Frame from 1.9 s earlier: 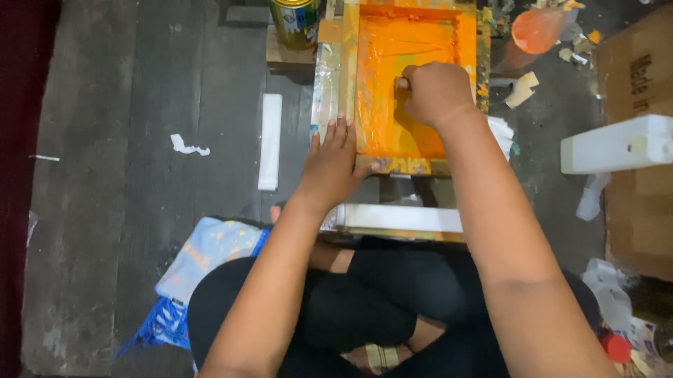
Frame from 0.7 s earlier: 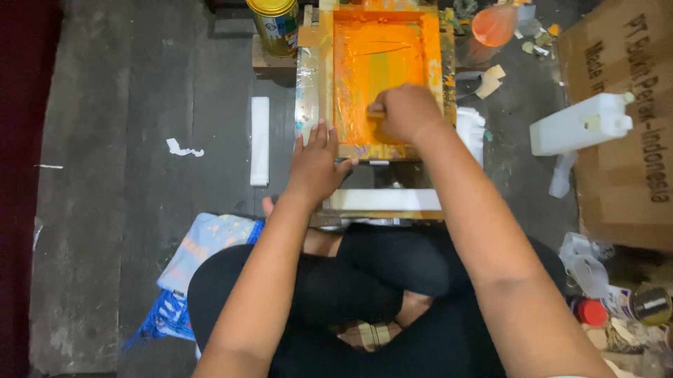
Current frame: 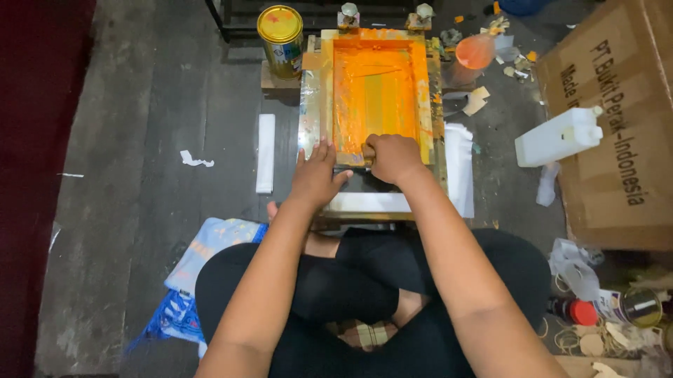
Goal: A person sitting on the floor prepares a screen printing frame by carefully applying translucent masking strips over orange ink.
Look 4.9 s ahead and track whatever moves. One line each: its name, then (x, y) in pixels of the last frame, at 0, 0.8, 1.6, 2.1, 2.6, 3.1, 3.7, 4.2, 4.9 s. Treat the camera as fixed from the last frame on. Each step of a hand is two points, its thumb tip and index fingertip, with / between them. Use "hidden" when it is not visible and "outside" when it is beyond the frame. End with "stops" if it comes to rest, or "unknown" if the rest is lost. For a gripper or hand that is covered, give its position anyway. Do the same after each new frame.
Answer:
wooden screen printing frame with orange ink: (375, 99) (375, 99) (375, 99) (375, 99) (375, 99) (375, 99) (378, 102) (383, 93) (380, 79)
ink-stained wooden squeegee: (386, 152) (384, 104) (388, 146) (384, 104) (387, 156) (425, 142) (426, 146) (436, 126) (445, 103)
translucent plastic strip: hidden hidden hidden hidden hidden hidden hidden (384, 166) (373, 151)
left hand: (351, 172)/(331, 145) (355, 156)/(334, 133) (351, 173)/(332, 148) (353, 158)/(332, 134) (350, 171)/(329, 144) (344, 179)/(329, 148) (344, 181)/(331, 150) (365, 185)/(353, 187) (367, 175)/(371, 170)
right hand: (381, 163)/(371, 144) (379, 119)/(373, 103) (381, 156)/(374, 140) (376, 115)/(374, 105) (387, 165)/(371, 147) (419, 159)/(404, 134) (401, 176)/(395, 137) (401, 162)/(404, 135) (406, 132)/(422, 106)

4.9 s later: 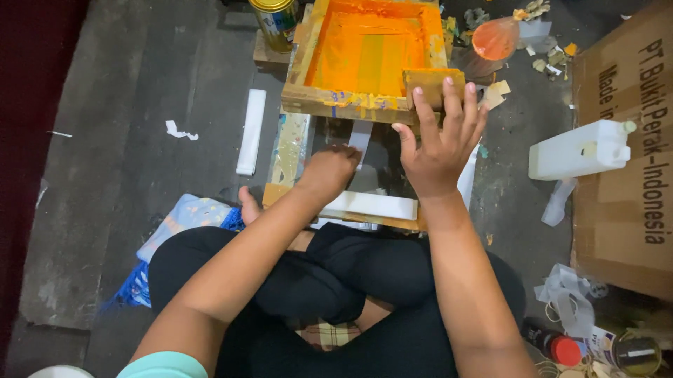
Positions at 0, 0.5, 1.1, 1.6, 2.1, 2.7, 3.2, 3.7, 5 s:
wooden screen printing frame with orange ink: (367, 50) (374, 57) (367, 80) (365, 75) stops
ink-stained wooden squeegee: (433, 88) (443, 100) (391, 137) (379, 123) stops
translucent plastic strip: (360, 136) (333, 159) (335, 152) (352, 127) (373, 145) (386, 148) (385, 146) (370, 134) (329, 125)
left hand: (351, 162)/(356, 158) (301, 168)/(323, 158) (295, 146)/(298, 139) (290, 130)/(298, 125) (315, 143)/(323, 144) (333, 160)/(335, 157) (326, 155)/(329, 152) (310, 140)/(315, 138) (299, 136)/(304, 124)
right hand: (393, 118)/(413, 89) (394, 128)/(413, 99) (390, 167)/(385, 126) (406, 127)/(398, 137) (357, 150)/(354, 157) (351, 151)/(352, 162) (362, 146)/(361, 158) (380, 138)/(380, 148) (388, 138)/(391, 130)

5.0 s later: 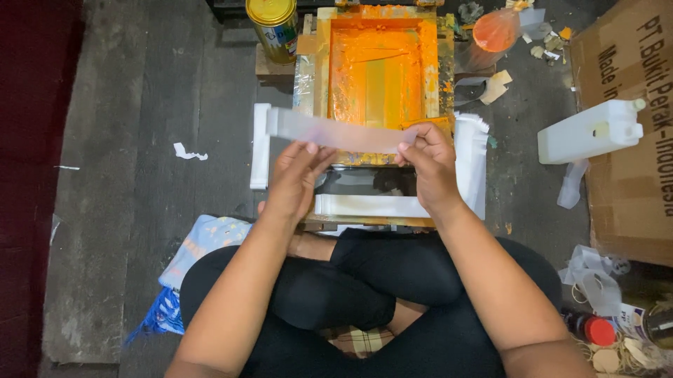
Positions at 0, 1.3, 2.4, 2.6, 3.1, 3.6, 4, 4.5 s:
translucent plastic strip: (343, 134) (327, 155) (366, 127) (367, 126) (368, 132) (368, 131) (372, 135) (389, 145)
left hand: (313, 148)/(316, 135) (351, 163)/(345, 151) (295, 132)/(292, 125) (293, 131)/(291, 124) (287, 135)/(294, 123) (306, 142)/(294, 119) (308, 143)/(296, 122) (326, 153)/(314, 130)
right hand: (401, 142)/(403, 134) (378, 166)/(382, 152) (426, 135)/(433, 125) (426, 135)/(432, 127) (445, 136)/(435, 126) (425, 134)/(436, 125) (428, 137)/(434, 114) (402, 151)/(396, 133)

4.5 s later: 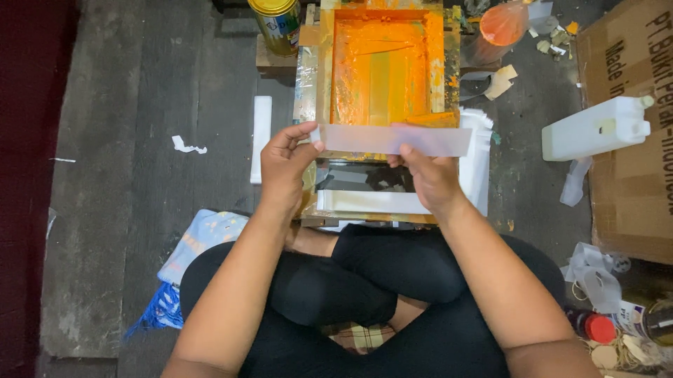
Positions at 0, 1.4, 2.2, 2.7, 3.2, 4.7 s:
translucent plastic strip: (391, 140) (422, 167) (423, 165) (421, 164) (409, 161) (351, 130)
left hand: (327, 147)/(315, 124) (370, 176)/(364, 151) (358, 166)/(358, 146) (348, 164)/(349, 144) (334, 159)/(339, 138) (281, 133)/(258, 118)
right hand: (405, 146)/(398, 127) (373, 162)/(371, 147) (377, 159)/(373, 145) (381, 157)/(374, 143) (384, 155)/(375, 142) (417, 133)/(408, 117)

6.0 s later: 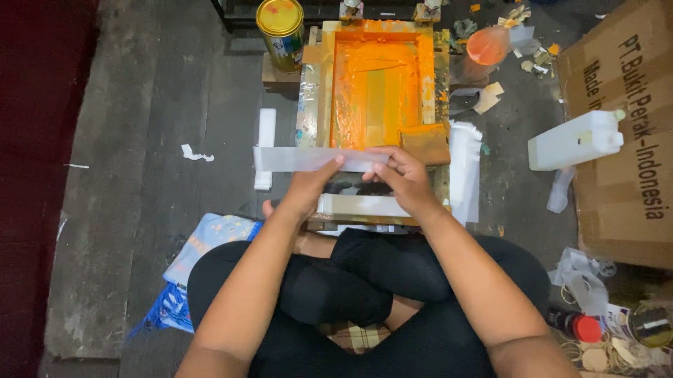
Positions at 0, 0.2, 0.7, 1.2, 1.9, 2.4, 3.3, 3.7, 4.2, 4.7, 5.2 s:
translucent plastic strip: (321, 160) (337, 152) (355, 143) (359, 138) (363, 139) (367, 144) (380, 151) (383, 153) (397, 163) (401, 164) (392, 160)
left hand: (346, 159)/(326, 152) (330, 157)/(331, 154) (301, 149)/(309, 152) (295, 145)/(293, 140) (297, 145)/(293, 142) (306, 152)/(302, 138) (323, 161)/(310, 143) (329, 165)/(316, 148) (350, 173)/(340, 157) (351, 175)/(344, 159) (339, 167)/(335, 147)
right hand: (377, 166)/(370, 149) (393, 153)/(388, 136) (411, 147)/(406, 135) (418, 142)/(416, 130) (425, 141)/(421, 132) (427, 145)/(428, 136) (413, 155)/(404, 131) (375, 161)/(365, 167) (361, 168)/(352, 174) (364, 167)/(360, 176) (370, 160)/(369, 169)

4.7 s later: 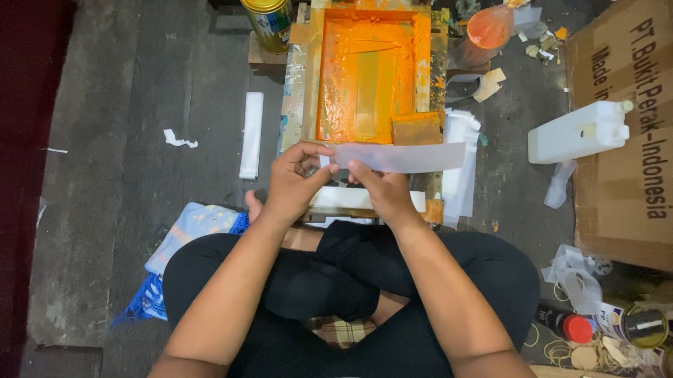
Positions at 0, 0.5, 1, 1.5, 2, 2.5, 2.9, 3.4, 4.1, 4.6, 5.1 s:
translucent plastic strip: (392, 159) (383, 154) (370, 151) (346, 142) (327, 133) (327, 132) (324, 135) (317, 138) (309, 158) (301, 153) (308, 149)
left hand: (339, 169)/(331, 151) (326, 160)/(321, 138) (314, 154)/(307, 131) (289, 147)/(281, 121) (269, 141)/(259, 115) (269, 140)/(257, 116) (266, 137)/(245, 106) (306, 144)/(300, 113) (352, 170)/(349, 140) (338, 157)/(336, 137) (329, 150)/(329, 133)
right hand: (352, 161)/(349, 170) (358, 154)/(357, 163) (364, 153)/(360, 164) (372, 148)/(367, 155) (390, 140)/(387, 129) (396, 140)/(393, 125) (395, 142)/(393, 132) (392, 144)/(392, 134) (357, 164)/(357, 154) (363, 164)/(364, 156) (377, 156)/(378, 146)

